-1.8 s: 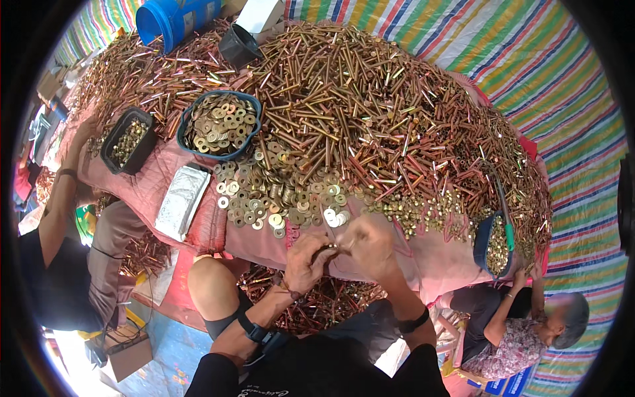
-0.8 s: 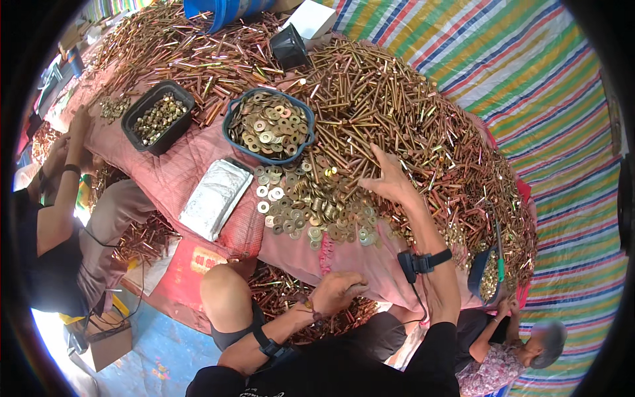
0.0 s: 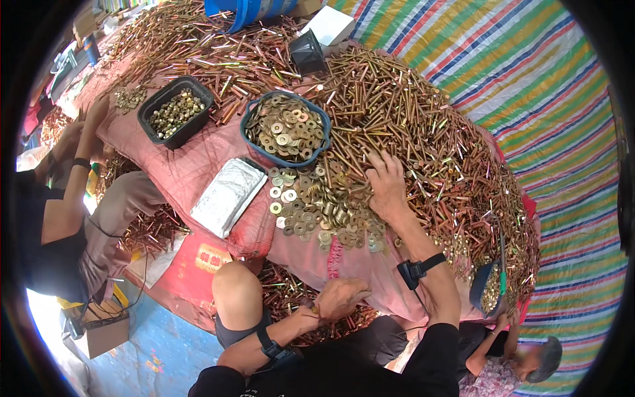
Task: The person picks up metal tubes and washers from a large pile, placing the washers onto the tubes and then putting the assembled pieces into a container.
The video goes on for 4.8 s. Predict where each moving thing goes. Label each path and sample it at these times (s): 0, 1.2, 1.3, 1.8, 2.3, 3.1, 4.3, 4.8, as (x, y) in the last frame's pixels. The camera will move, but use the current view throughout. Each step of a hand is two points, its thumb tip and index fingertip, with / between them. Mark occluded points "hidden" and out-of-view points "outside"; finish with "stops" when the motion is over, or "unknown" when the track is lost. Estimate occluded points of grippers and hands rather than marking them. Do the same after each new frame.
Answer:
bunch of brass-coloured bolts: hidden (388, 240) (389, 244) (382, 246) (384, 242) (386, 253) (379, 241) (378, 253)
left hand: (370, 295)/(368, 292) (387, 246)/(378, 222) (388, 248)/(378, 219) (385, 248)/(383, 239) (387, 240)/(382, 233) (390, 260)/(395, 245) (345, 231)/(341, 243) (363, 251)/(358, 263)
right hand: (379, 188)/(374, 173) (383, 254)/(385, 234) (382, 260)/(383, 236) (374, 258)/(378, 230) (380, 257)/(380, 232) (374, 254)/(375, 243) (392, 251)/(383, 251) (380, 254)/(369, 251)

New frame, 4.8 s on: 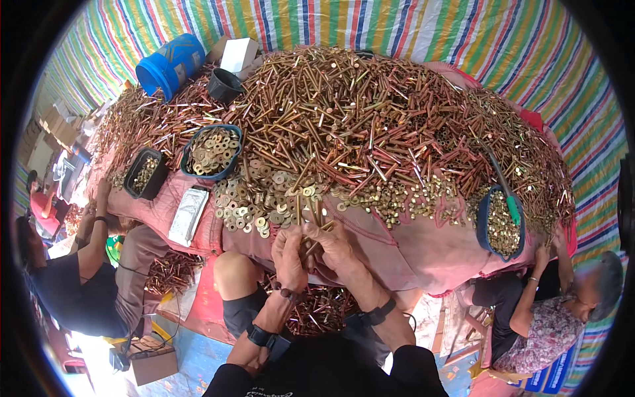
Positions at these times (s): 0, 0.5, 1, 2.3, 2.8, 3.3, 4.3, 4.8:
bunch of brass-coloured bolts: (311, 223) (312, 207) (289, 214) (298, 234) (306, 235) (305, 235) (304, 234) (299, 235)
left hand: (293, 226)/(295, 239) (300, 224)/(303, 223) (309, 221)/(276, 202) (313, 228)/(307, 228) (320, 229)/(317, 230) (320, 229)/(315, 230) (319, 229)/(315, 229) (314, 228)/(313, 228)
right hand: (305, 224)/(303, 225) (306, 202)/(307, 203) (283, 215)/(293, 210) (315, 173)/(308, 169) (309, 166)/(293, 163) (311, 165)/(299, 162) (316, 165)/(303, 164) (300, 140)/(307, 141)

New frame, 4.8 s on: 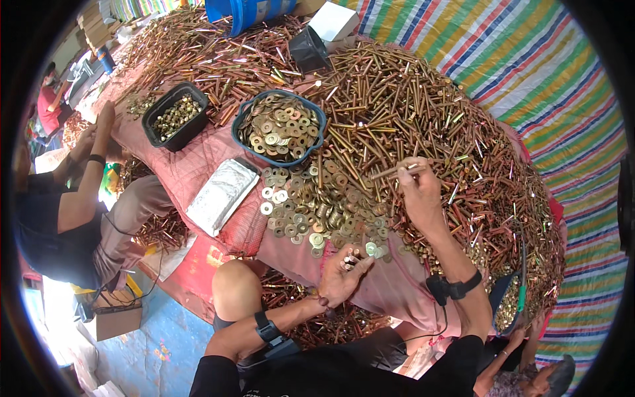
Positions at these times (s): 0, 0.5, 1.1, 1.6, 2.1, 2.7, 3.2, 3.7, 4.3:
bunch of brass-coloured bolts: (350, 260) (358, 261) (361, 271) (362, 269) (363, 268) (368, 275) (367, 274) (366, 269) (357, 260)
left hand: (369, 260)/(367, 258) (373, 263)/(372, 240) (376, 268)/(375, 263) (379, 270)/(375, 261) (380, 267)/(377, 260) (380, 276)/(384, 262) (369, 278)/(378, 264) (381, 275)/(386, 252) (375, 266)/(373, 253)
right hand: (400, 168)/(402, 169) (376, 254)/(380, 247) (365, 174)/(371, 168) (365, 185)/(368, 170) (370, 196)/(379, 190) (414, 276)/(420, 270) (394, 262)/(398, 257) (383, 266)/(387, 257) (376, 238)/(377, 246)

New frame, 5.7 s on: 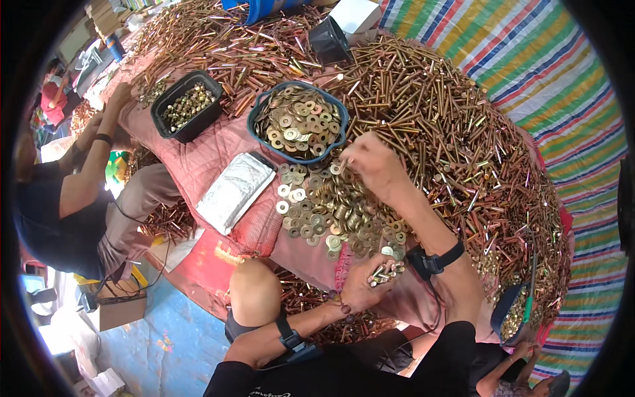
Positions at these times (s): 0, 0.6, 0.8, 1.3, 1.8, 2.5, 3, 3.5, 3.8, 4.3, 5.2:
left hand: (396, 276)/(394, 263) (391, 276)/(393, 263) (388, 277)/(388, 260) (388, 278)/(400, 257) (388, 277)/(390, 266) (383, 282)/(389, 271) (387, 281)/(393, 273) (383, 282)/(390, 271) (387, 286)/(393, 269) (392, 270)/(396, 255) (393, 283)/(398, 268)
right hand: (356, 164)/(349, 158) (408, 263)/(409, 253) (399, 267)/(400, 257) (400, 275)/(399, 263) (394, 278)/(397, 269) (397, 276)/(400, 265) (416, 255)/(419, 250) (412, 275)/(406, 274) (417, 275)/(412, 267) (419, 273)/(419, 267) (445, 252)/(448, 244)

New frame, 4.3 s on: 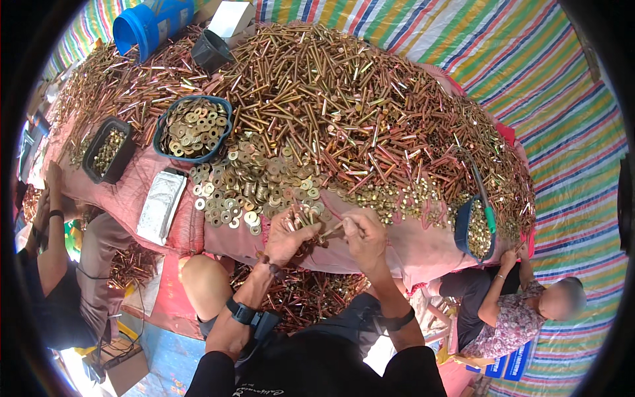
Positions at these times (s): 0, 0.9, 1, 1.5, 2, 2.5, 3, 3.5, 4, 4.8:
bunch of brass-coloured bolts: (306, 224) (311, 235) (310, 235) (312, 237) (310, 236) (313, 238) stops
copper-coloured metal tube: hidden (367, 193) (365, 187) (354, 204) (324, 222) hidden hidden hidden hidden hidden
left hand: (319, 227)/(317, 212) (325, 239)/(327, 224) (326, 239)/(327, 225) (326, 242)/(327, 229) (325, 242)/(326, 226) (327, 243)/(328, 229) (329, 244)/(331, 227) (328, 245)/(330, 229) (328, 245)/(330, 232) (328, 248)/(331, 236)
right hand: (347, 221)/(346, 216) (368, 194)/(368, 186) (364, 193)/(363, 184) (352, 204)/(355, 197) (333, 227)/(332, 209) (346, 203)/(346, 195) (342, 206)/(344, 198) (344, 229)/(341, 220) (333, 232)/(339, 221) (335, 231)/(340, 223)

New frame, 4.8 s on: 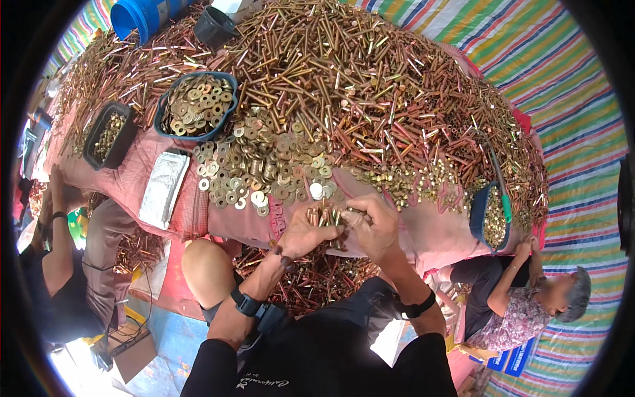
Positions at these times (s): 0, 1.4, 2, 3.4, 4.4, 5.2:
bunch of brass-coloured bolts: (324, 220) (318, 224) (322, 221) (327, 224) (327, 225) (302, 202)
left hand: (338, 231)/(342, 217) (335, 231)/(336, 215) (338, 229)/(340, 215) (340, 235)/(342, 221) (338, 237)/(343, 219) (316, 207)/(312, 197)
right hand: (347, 213)/(352, 205) (339, 215)/(341, 205) (341, 221)/(347, 202) (350, 219)/(353, 211) (339, 224)/(354, 215) (354, 227)/(354, 227)

